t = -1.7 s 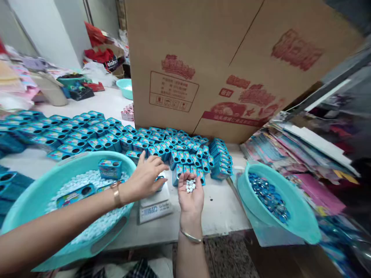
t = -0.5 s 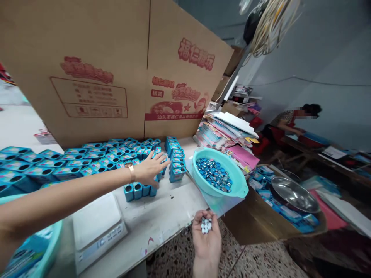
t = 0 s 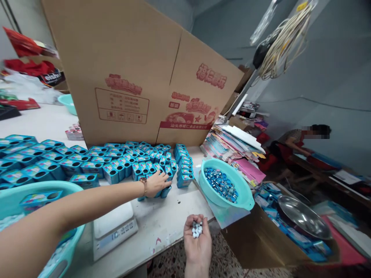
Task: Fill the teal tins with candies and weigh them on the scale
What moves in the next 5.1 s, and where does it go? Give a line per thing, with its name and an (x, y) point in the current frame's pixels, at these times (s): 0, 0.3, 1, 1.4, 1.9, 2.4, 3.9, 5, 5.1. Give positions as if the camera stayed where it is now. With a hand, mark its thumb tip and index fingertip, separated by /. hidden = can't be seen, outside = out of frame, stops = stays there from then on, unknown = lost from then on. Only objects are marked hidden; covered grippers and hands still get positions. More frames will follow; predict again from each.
teal candy tin: (165, 190) (166, 191) (116, 209) (107, 202) (107, 202) (109, 200) hidden (114, 200) (112, 202)
handful of white candies: (197, 229) (196, 229) (183, 225) (164, 217) (145, 193) (144, 199) (33, 242) (150, 193) (148, 191)
left hand: (158, 189)/(171, 183) (165, 190)/(170, 187) (120, 209)/(115, 205) (99, 202)/(93, 167) (105, 209)/(109, 182) (108, 204)/(111, 194) unknown
right hand: (203, 216)/(203, 218) (202, 216)/(202, 218) (188, 211)/(189, 213) (169, 202)/(169, 205) (150, 182)/(148, 185) (151, 186)/(147, 187) (57, 212)/(43, 220) (154, 181)/(153, 184) (153, 180)/(152, 182)

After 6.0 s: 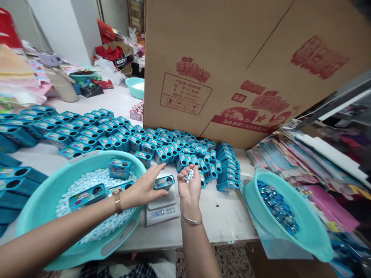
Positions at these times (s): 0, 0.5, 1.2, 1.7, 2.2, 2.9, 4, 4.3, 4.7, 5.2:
teal candy tin: (164, 184) hidden hidden (164, 183) (226, 196) (232, 192) stops
teal candy tin: (120, 188) (120, 188) (120, 188) (120, 188) (120, 188) (120, 188) (167, 183) (165, 184) (165, 184) (167, 181)
handful of white candies: (190, 175) (186, 177) (190, 186) (211, 199) (274, 266) (252, 262) (223, 230) (211, 204) (193, 177) (184, 171)
left hand: (167, 192)/(167, 165) (182, 176)/(183, 176) (189, 189)/(187, 191) (176, 181)/(173, 173) (241, 208)/(248, 193) (154, 179)/(159, 160) (169, 189)/(172, 165) (159, 187)/(153, 151) (164, 192)/(164, 161) (169, 190)/(171, 170)
right hand: (197, 164)/(193, 167) (193, 167)/(192, 168) (195, 176)/(194, 177) (219, 192)/(219, 193) (287, 259)/(287, 262) (253, 245)/(258, 247) (227, 215)/(228, 216) (217, 192)/(216, 195) (200, 166)/(196, 170) (192, 161)/(186, 163)

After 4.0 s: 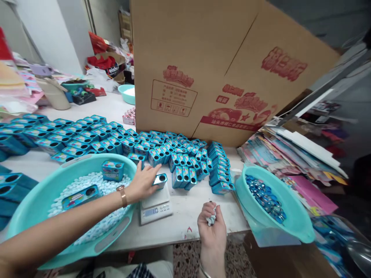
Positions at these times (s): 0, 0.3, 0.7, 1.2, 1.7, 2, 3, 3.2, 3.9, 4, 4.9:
teal candy tin: (159, 181) (157, 181) (157, 181) (159, 179) (159, 177) (156, 180) (156, 180) (156, 180) (156, 180) (158, 182) (172, 190)
handful of white candies: (211, 219) (199, 196) (182, 172) (174, 168) (172, 168) (177, 173) (198, 192) (193, 191) (178, 197) (180, 198) (227, 225)
left hand: (161, 185)/(163, 163) (150, 182)/(143, 149) (155, 187)/(154, 159) (161, 186)/(163, 168) (163, 182)/(165, 173) (157, 183)/(156, 164) (153, 176)/(156, 178) (152, 175)/(157, 179) (179, 189)/(178, 190) (182, 181)/(180, 182) (177, 195)/(181, 187)
right hand: (215, 205)/(216, 206) (205, 184)/(204, 187) (188, 162)/(185, 165) (181, 158)/(176, 160) (180, 158)/(175, 161) (192, 164)/(194, 167) (201, 186)/(200, 189) (197, 185)/(196, 188) (181, 183)/(181, 184) (184, 185)/(185, 187) (234, 214)/(234, 217)

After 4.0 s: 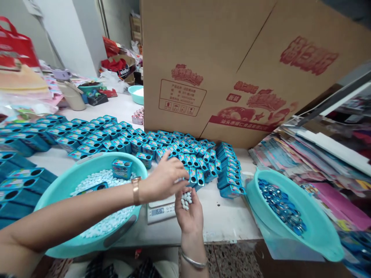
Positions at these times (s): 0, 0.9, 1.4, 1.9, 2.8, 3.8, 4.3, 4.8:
teal candy tin: (165, 182) (179, 191) (243, 194) (235, 199) stops
teal candy tin: (93, 188) (93, 188) (93, 194) (93, 199) (167, 182) (164, 181) stops
handful of white candies: (186, 200) (236, 232) outside (238, 241) (216, 227) (191, 177) (179, 171) (179, 172)
left hand: (189, 183)/(187, 184) (183, 196)/(187, 188) (250, 203)/(254, 188) (125, 178)/(128, 159) (167, 187)/(169, 179) (165, 195)/(167, 165) (169, 185)/(172, 176) (168, 182)/(171, 171)
right hand: (191, 187)/(191, 189) (245, 221)/(244, 224) (291, 269)/(292, 273) (236, 226)/(242, 227) (221, 214)/(222, 217) (196, 168)/(192, 170) (187, 161)/(181, 164) (187, 162)/(181, 164)

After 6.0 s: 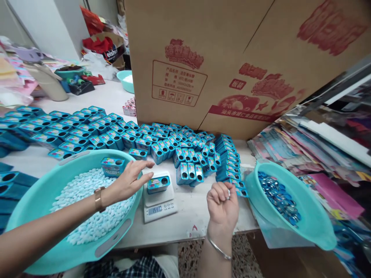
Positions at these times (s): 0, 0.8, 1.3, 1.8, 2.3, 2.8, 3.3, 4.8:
teal candy tin: (158, 184) (173, 192) (246, 196) (236, 203) stops
teal candy tin: (114, 167) (114, 167) (114, 167) (114, 170) (105, 169) (162, 179) (159, 181) (85, 186)
handful of white candies: (228, 194) (231, 220) (277, 270) (237, 232) (203, 215) (211, 212) (201, 192) (110, 188)
left hand: (152, 173)/(155, 165) (177, 199)/(178, 190) (251, 212)/(256, 195) (123, 167)/(123, 152) (107, 172)/(107, 162) (166, 185)/(164, 174) (148, 183)/(134, 146) (78, 189)/(102, 179)
right hand: (231, 184)/(232, 190) (240, 212)/(237, 215) (287, 261)/(287, 265) (241, 221)/(244, 224) (208, 203)/(207, 206) (217, 202)/(216, 206) (205, 183)/(204, 184) (123, 173)/(115, 176)

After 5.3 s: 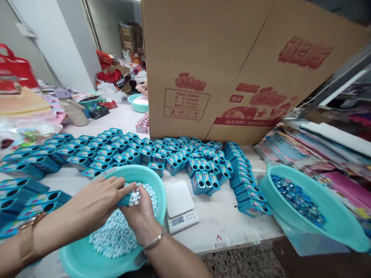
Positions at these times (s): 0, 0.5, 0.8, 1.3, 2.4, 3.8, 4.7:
teal candy tin: (125, 198) (123, 194) (126, 194) (172, 181) (182, 191) stops
handful of white candies: (135, 198) (141, 197) (141, 199) (192, 182) (216, 186) (236, 216) (241, 218)
left hand: (119, 198)/(138, 188) (123, 201)/(135, 180) (127, 201)/(139, 180) (171, 187)/(171, 166) (182, 197)/(175, 167) unknown
right hand: (140, 184)/(133, 186) (149, 182)/(143, 186) (150, 185)/(145, 188) (199, 174)/(198, 174) (220, 174)/(218, 177) (238, 204)/(239, 208) (243, 206)/(245, 210)

